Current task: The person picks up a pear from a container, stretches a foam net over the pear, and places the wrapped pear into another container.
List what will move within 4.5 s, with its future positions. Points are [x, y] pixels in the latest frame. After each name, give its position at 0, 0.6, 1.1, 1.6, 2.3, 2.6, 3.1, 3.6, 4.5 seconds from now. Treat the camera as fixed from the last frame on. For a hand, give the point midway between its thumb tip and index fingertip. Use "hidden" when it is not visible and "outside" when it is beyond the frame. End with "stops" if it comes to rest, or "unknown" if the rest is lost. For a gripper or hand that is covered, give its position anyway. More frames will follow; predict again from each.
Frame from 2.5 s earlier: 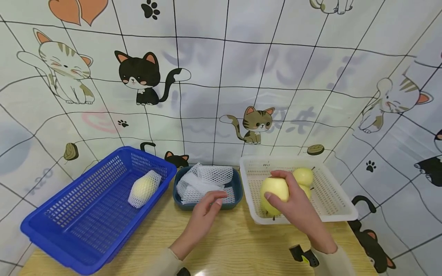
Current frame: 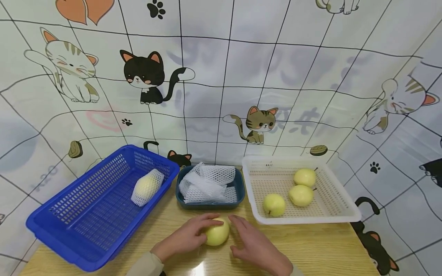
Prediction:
yellow pear: [217, 232] [216, 232] [214, 229] [210, 234] [211, 238] stops
white foam net sleeve: [206, 186] [206, 186] [206, 186] [206, 186] [206, 186] [206, 186] [206, 186] [203, 186] [216, 176]
left hand: [217, 229] [216, 231] [200, 224] [209, 226] [210, 228] [208, 225] [186, 212] [183, 212] [195, 206]
right hand: [233, 232] [228, 229] [221, 231] [218, 230] [223, 221] [223, 209] [207, 191] [210, 189] [230, 178]

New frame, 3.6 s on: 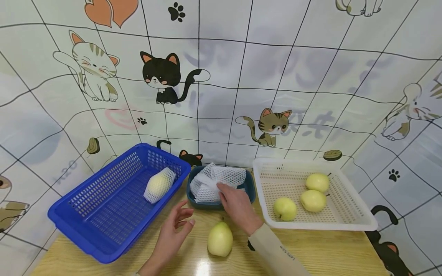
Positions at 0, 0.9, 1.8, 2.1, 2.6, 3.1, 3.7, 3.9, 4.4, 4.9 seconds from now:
white foam net sleeve: [214, 186] [227, 176] [236, 186] [235, 187] [232, 190] [236, 198] [232, 210] stops
left hand: [194, 211] [207, 205] [234, 202] [235, 204] [231, 207] [232, 207] [222, 200] [220, 199] [218, 191] [220, 206]
right hand: [221, 189] [242, 180] [247, 193] [248, 193] [245, 197] [240, 200] [244, 201] [244, 201] [252, 197] [250, 208]

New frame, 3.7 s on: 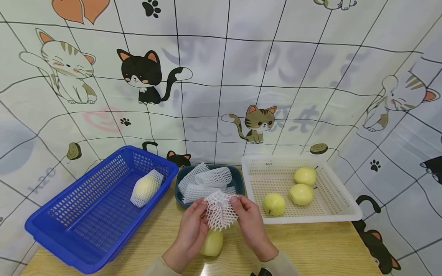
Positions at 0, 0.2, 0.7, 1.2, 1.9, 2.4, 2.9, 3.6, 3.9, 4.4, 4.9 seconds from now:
yellow pear: [211, 239] [211, 239] [211, 239] [211, 239] [211, 239] [211, 239] [211, 239] [210, 249] stops
white foam net sleeve: [220, 209] [219, 211] [217, 209] [218, 208] [215, 209] [215, 211] [215, 213] [214, 223] stops
left hand: [210, 200] [208, 199] [206, 191] [208, 206] [205, 218] [207, 219] [205, 226] [203, 235] [208, 243] [211, 248] [210, 243]
right hand: [232, 199] [232, 200] [239, 195] [238, 206] [226, 220] [224, 221] [225, 226] [225, 240] [221, 247] [221, 248] [220, 243]

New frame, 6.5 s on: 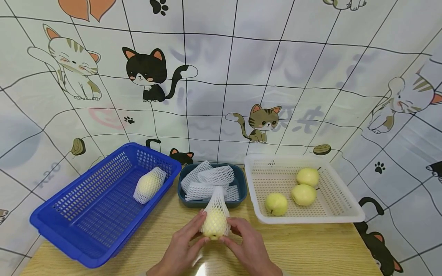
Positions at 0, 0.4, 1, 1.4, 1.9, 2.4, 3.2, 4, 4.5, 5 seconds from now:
yellow pear: [215, 223] [217, 218] [218, 213] [212, 217] [213, 213] [214, 215] [211, 214] [212, 209] [213, 212] [208, 209]
white foam net sleeve: [216, 214] [218, 210] [217, 205] [211, 205] [213, 202] stops
left hand: [210, 228] [209, 225] [205, 208] [210, 210] [209, 205] [209, 206] [209, 206] [209, 202] [211, 205] [206, 202]
right hand: [225, 230] [226, 229] [224, 218] [224, 217] [226, 208] [231, 198] [232, 198] [230, 205] [230, 196] [231, 203]

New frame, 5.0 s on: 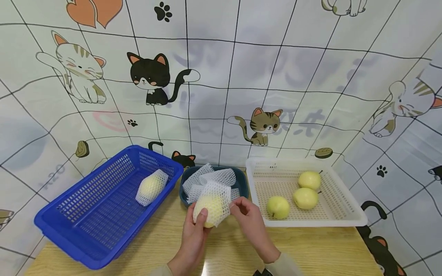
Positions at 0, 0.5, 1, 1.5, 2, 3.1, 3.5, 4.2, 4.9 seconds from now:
yellow pear: [209, 211] [212, 205] [214, 202] [212, 203] [213, 202] [226, 197] [226, 197] [228, 195] [218, 200]
white foam net sleeve: [213, 204] [212, 199] [212, 197] [210, 198] [214, 199] [227, 194] [226, 194] [228, 192] [218, 198]
left hand: [208, 204] [203, 197] [204, 198] [210, 197] [210, 198] [214, 200] [218, 202] [221, 212] [207, 191]
right hand: [232, 205] [223, 206] [225, 203] [228, 205] [222, 223] [235, 187] [235, 187] [233, 188] [227, 189]

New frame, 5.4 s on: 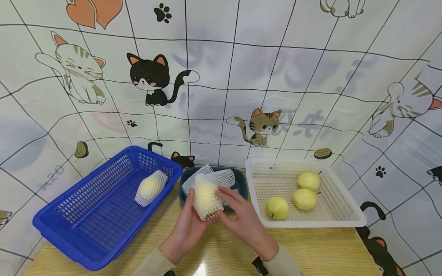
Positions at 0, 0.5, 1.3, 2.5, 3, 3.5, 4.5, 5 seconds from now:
yellow pear: [207, 199] [208, 197] [214, 200] [198, 193] [162, 172] [141, 163] [130, 174] [130, 181]
white foam net sleeve: [206, 197] [207, 195] [215, 203] [199, 192] [165, 170] [142, 162] [130, 177] [130, 182]
left hand: [201, 187] [203, 187] [213, 190] [203, 189] [168, 169] [145, 163] [136, 174] [141, 169]
right hand: [219, 202] [212, 214] [229, 189] [238, 190] [252, 195] [259, 196] [257, 215] [257, 214]

